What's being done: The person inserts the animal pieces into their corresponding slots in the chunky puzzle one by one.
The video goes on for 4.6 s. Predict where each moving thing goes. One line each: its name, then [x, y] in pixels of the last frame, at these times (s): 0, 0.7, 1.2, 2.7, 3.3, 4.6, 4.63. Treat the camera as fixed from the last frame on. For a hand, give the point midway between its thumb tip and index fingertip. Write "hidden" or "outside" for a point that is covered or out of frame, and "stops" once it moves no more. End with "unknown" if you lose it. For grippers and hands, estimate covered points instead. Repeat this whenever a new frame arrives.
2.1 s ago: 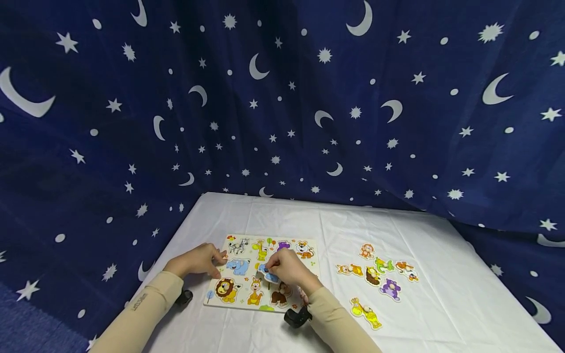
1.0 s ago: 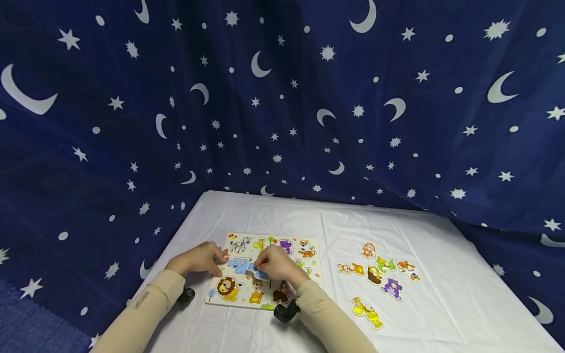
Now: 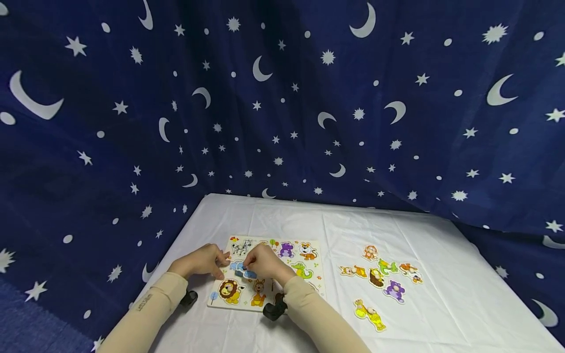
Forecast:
right hand: [251, 270] [246, 270] [245, 269] [244, 268] [257, 265] [302, 262] [303, 261]

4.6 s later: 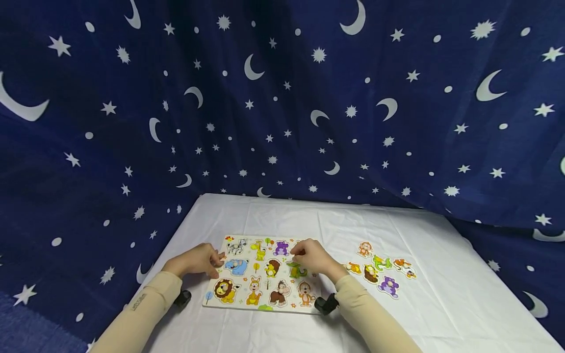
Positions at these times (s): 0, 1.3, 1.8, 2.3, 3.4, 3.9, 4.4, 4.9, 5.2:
orange kangaroo puzzle piece: [351, 268] [351, 268] [351, 268] [343, 269] [342, 270] [344, 272] [344, 274] [341, 275] [339, 276]
right hand: [297, 259] [341, 263] [352, 267] [356, 275] [351, 277] [349, 277] [347, 277] [344, 277] [341, 277]

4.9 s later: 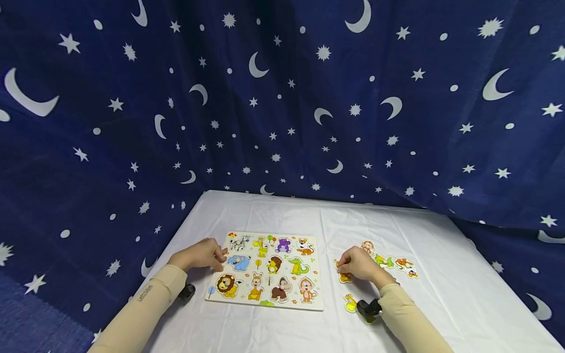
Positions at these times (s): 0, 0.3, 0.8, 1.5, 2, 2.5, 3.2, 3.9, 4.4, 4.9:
orange kangaroo puzzle piece: [343, 273] [340, 274] [339, 274] [335, 274] [332, 275] [327, 277] [318, 280] [307, 280] [300, 281] [295, 279]
right hand: [346, 275] [343, 275] [342, 276] [338, 275] [334, 276] [329, 277] [320, 279] [309, 280] [301, 281] [296, 278]

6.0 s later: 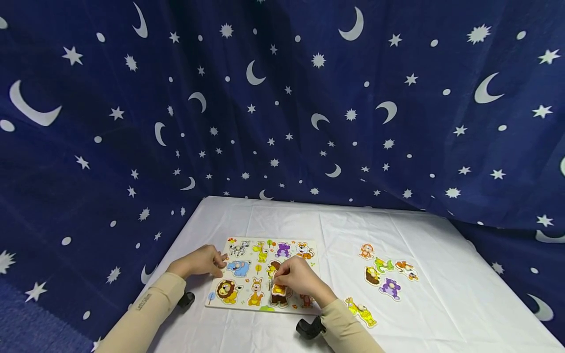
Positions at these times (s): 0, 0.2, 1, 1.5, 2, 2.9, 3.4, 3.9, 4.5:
orange kangaroo puzzle piece: [279, 286] [275, 286] [266, 289] [260, 291] [256, 294] stops
right hand: [279, 286] [276, 286] [267, 288] [261, 291] [257, 292] [257, 297] [256, 297] [255, 297] [260, 295]

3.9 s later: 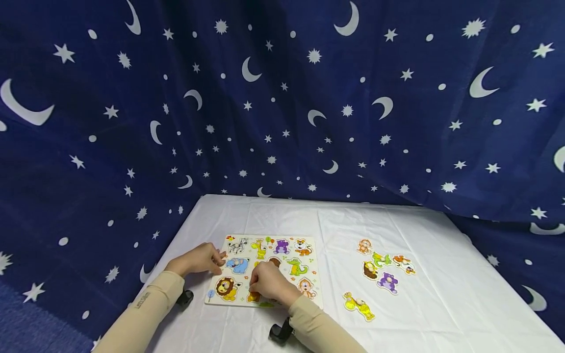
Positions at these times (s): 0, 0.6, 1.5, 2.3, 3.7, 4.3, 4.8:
right hand: [254, 294] [259, 292] [302, 282] [336, 294] [366, 313] [366, 312] [358, 304]

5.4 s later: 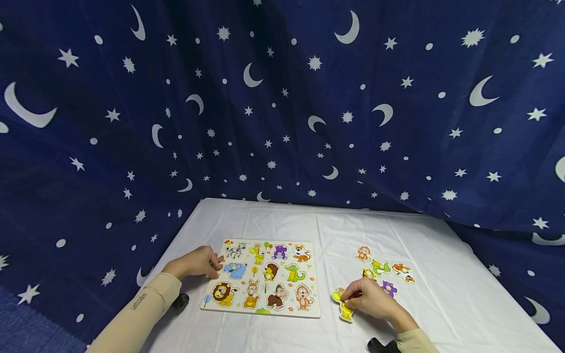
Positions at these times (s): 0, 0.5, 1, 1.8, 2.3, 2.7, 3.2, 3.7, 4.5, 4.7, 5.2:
yellow giraffe puzzle piece: [343, 305] [340, 301] [335, 297] [328, 293] [323, 289] [318, 286] [313, 283] [307, 281] [299, 275] stops
right hand: [351, 308] [347, 303] [343, 300] [336, 296] [331, 291] [325, 289] [321, 285] [315, 283] [307, 275] stops

